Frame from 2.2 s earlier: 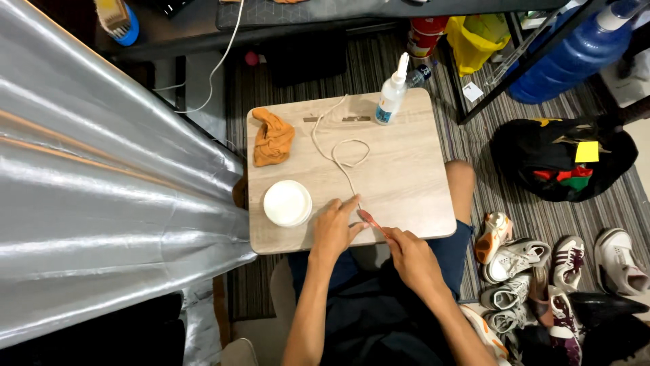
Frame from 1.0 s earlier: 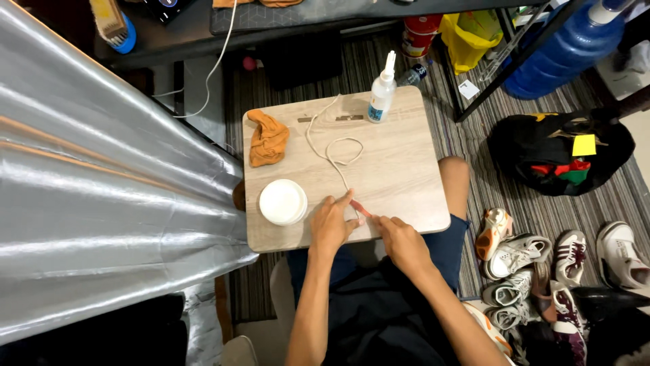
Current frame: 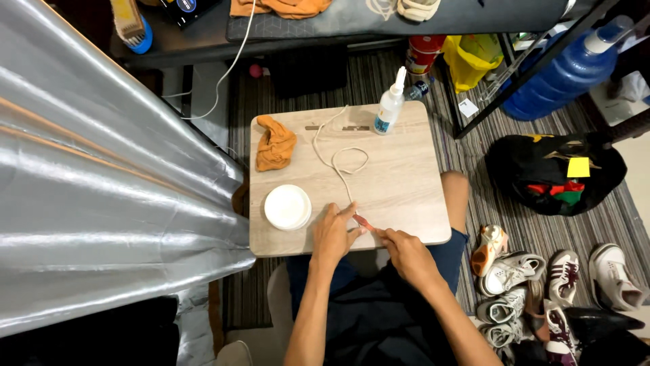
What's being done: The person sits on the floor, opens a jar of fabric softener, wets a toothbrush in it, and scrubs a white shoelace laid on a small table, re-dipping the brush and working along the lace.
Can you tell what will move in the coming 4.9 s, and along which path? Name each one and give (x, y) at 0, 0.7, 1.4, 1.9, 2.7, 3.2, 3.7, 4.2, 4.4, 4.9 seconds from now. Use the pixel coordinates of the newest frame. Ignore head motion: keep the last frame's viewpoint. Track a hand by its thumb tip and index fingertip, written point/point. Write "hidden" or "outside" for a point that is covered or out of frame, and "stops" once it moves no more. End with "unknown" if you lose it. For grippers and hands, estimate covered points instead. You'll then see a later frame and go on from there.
right hand: (384, 242)/(380, 240) (384, 238)/(380, 234) (386, 243)/(380, 237) (384, 233)/(381, 232) (393, 238)/(388, 237) (396, 239)/(389, 236) (395, 238)/(385, 233) (393, 236)/(385, 232) (383, 225)/(377, 221) (384, 235)/(380, 233)

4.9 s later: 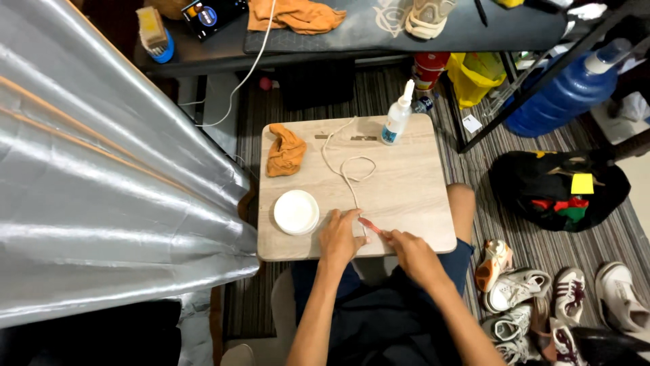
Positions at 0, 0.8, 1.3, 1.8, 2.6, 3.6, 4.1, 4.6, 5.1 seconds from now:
right hand: (389, 242)/(386, 240) (390, 262)/(384, 246) (389, 255)/(383, 248) (390, 254)/(381, 248) (385, 241)/(377, 234) (385, 243)/(379, 236) (385, 243)/(379, 236) (386, 249)/(382, 241) (389, 253)/(385, 248)

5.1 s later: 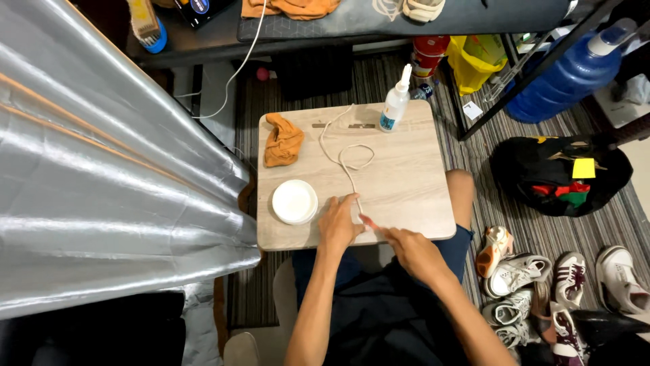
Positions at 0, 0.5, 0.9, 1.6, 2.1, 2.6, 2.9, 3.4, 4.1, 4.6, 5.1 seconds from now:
red toothbrush: (380, 229) (382, 220) (380, 210) (385, 225) (386, 222) (387, 227) (385, 221) (375, 214) (373, 216) (342, 214) (335, 204)
white round jar: (295, 201) (295, 201) (295, 201) (295, 201) (295, 201) (295, 201) (295, 201) (295, 201) (295, 201) (300, 203) (311, 206)
left hand: (365, 229)/(357, 195) (364, 228)/(359, 195) (365, 228)/(359, 195) (364, 228)/(358, 194) (365, 228)/(359, 194) (365, 228)/(359, 194) (367, 229)/(359, 199) (365, 226)/(362, 212) (340, 221)/(343, 229) (320, 222)/(274, 193) (320, 222)/(299, 198)
right hand: (390, 241)/(385, 236) (393, 227)/(388, 226) (391, 219)/(387, 215) (398, 231)/(398, 232) (399, 226)/(393, 225) (400, 231)/(394, 232) (395, 230)/(384, 220) (390, 232)/(378, 218) (387, 231)/(375, 215) (358, 232)/(345, 216) (355, 223)/(339, 208)

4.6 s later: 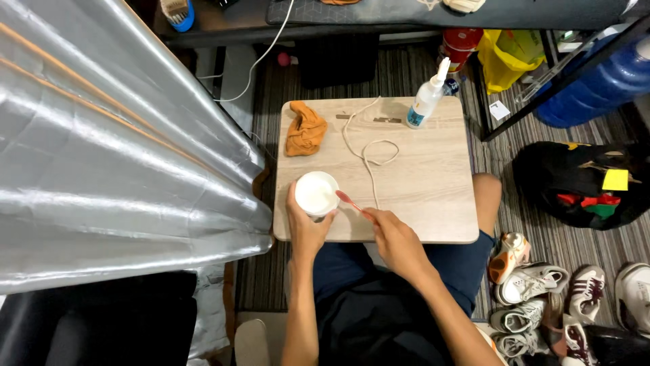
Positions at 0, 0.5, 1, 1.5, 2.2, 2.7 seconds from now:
red toothbrush: (360, 209) (353, 199) (355, 221) (402, 199) (411, 195) (416, 196)
white round jar: (317, 194) (328, 198) stops
left hand: (336, 216)/(291, 183) (336, 216)/(318, 190) (336, 215)/(317, 190) (299, 190)/(294, 174) (307, 118)/(306, 126) (305, 120)/(304, 125)
right hand: (376, 228)/(363, 211) (372, 219)/(356, 203) (371, 234)/(360, 222) (411, 221)/(406, 206) (417, 208)/(408, 197) (424, 207)/(414, 194)

